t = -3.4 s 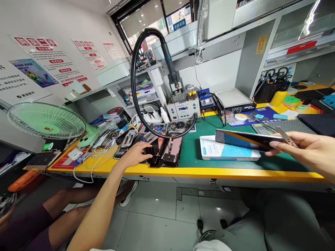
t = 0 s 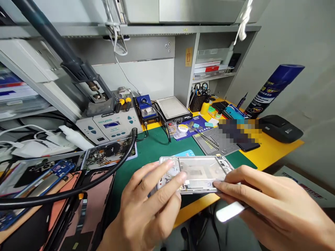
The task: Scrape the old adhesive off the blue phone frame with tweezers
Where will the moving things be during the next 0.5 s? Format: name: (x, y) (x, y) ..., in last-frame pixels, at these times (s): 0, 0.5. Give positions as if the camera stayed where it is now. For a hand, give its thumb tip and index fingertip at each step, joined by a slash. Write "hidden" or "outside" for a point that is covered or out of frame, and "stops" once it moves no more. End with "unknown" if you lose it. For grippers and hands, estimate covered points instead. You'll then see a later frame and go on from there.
metal tweezers: (232, 211) (222, 243)
left hand: (170, 190)/(178, 197) (135, 168)/(167, 154)
right hand: (233, 194)/(216, 190) (216, 210)/(206, 195)

